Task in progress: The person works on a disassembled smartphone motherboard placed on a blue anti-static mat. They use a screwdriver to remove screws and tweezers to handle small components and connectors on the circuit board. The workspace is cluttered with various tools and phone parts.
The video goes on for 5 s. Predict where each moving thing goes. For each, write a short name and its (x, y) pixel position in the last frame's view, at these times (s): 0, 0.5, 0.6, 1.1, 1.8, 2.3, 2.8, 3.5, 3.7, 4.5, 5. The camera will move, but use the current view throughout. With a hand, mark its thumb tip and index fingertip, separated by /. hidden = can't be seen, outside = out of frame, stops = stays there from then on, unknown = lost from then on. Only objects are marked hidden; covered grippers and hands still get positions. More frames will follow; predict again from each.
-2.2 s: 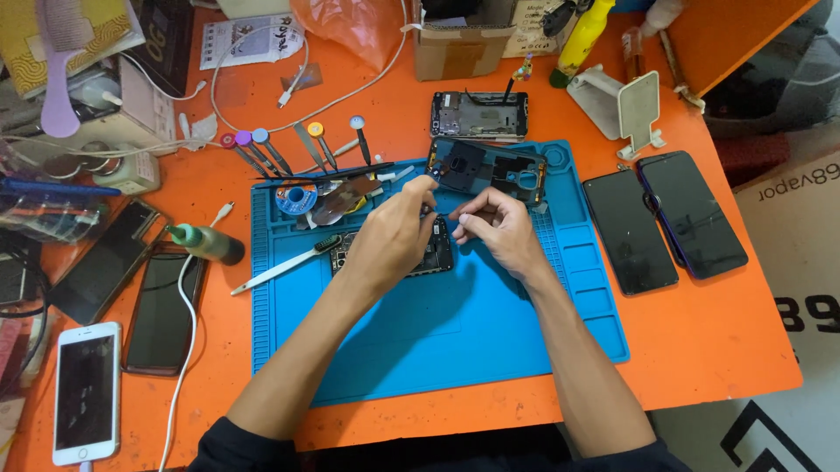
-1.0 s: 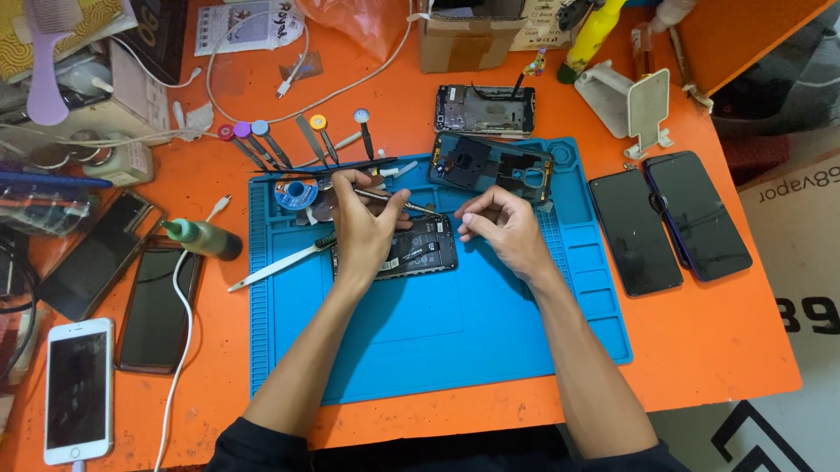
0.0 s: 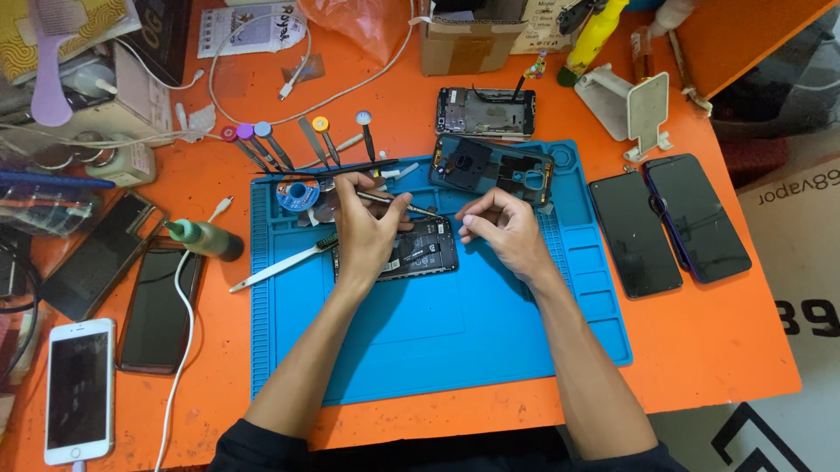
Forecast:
left hand: (408, 196)/(374, 184) (405, 197)/(372, 184) (405, 197)/(372, 183) (405, 196)/(372, 182) (428, 203)/(408, 185) (458, 200)/(455, 199) (446, 212)/(451, 198) (455, 212)/(454, 207) (455, 215)/(458, 210) (436, 214)/(450, 209) (448, 219)/(460, 207)

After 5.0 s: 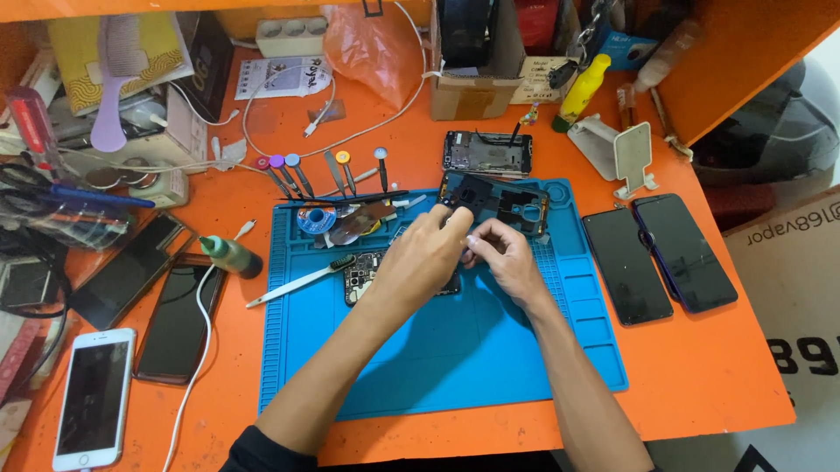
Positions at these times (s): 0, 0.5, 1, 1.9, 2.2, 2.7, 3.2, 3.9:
slim metal precision screwdriver: hidden (437, 230) (406, 247) (403, 246) (403, 246) (387, 241) (422, 235) hidden
left hand: (453, 243)/(464, 232) (437, 239)/(445, 214) (405, 249)/(377, 230) (404, 247)/(375, 231) (406, 248)/(376, 231) (396, 239)/(365, 219) (438, 240)/(426, 213) (447, 243)/(449, 220)
right hand: (467, 238)/(464, 245) (465, 246)/(462, 239) (456, 242)/(455, 253) (454, 253)/(454, 247) (454, 253)/(452, 247) (476, 245)/(470, 230) stops

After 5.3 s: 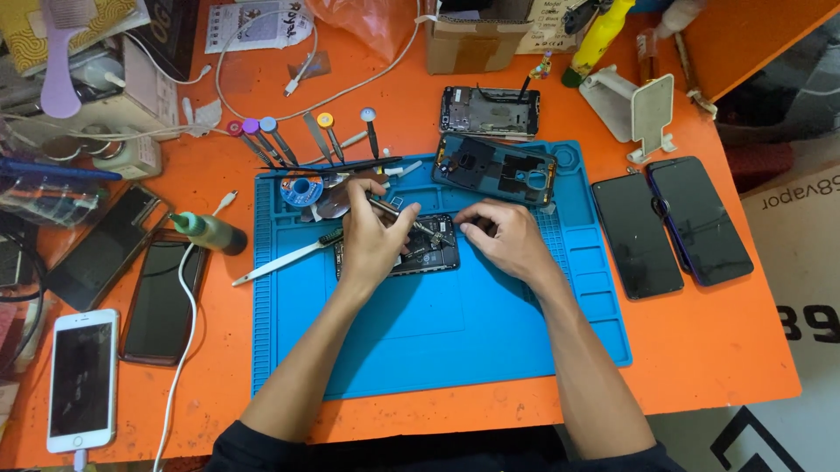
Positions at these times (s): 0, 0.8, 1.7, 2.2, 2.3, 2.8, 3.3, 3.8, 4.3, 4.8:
left hand: (412, 207)/(385, 192) (415, 210)/(387, 194) (455, 236)/(471, 232) (453, 236)/(463, 240) (463, 240)/(470, 238) (461, 242)/(472, 245) (450, 243)/(469, 240) (455, 243)/(471, 240) (469, 232)/(463, 229) (452, 250)/(466, 245)
right hand: (465, 225)/(455, 219) (465, 224)/(456, 219) (472, 229)/(472, 231) (462, 225)/(473, 236) (464, 228)/(469, 234) (465, 227)/(459, 223) stops

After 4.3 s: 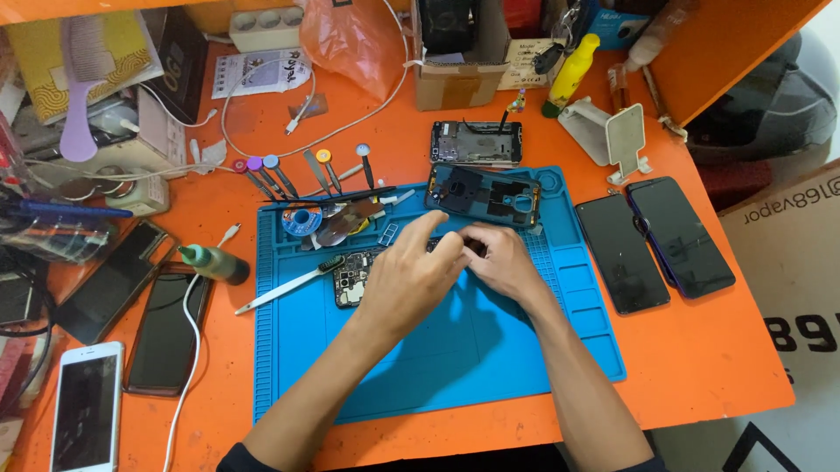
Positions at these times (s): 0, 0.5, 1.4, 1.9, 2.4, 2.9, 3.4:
slim metal precision screwdriver: hidden hidden hidden hidden hidden (400, 261) (364, 265)
left hand: (460, 254)/(454, 251) (446, 272)/(459, 266) (450, 251)/(436, 258) (459, 251)/(449, 242) (447, 257)/(457, 265) (404, 266)/(396, 247) (369, 263)/(339, 235)

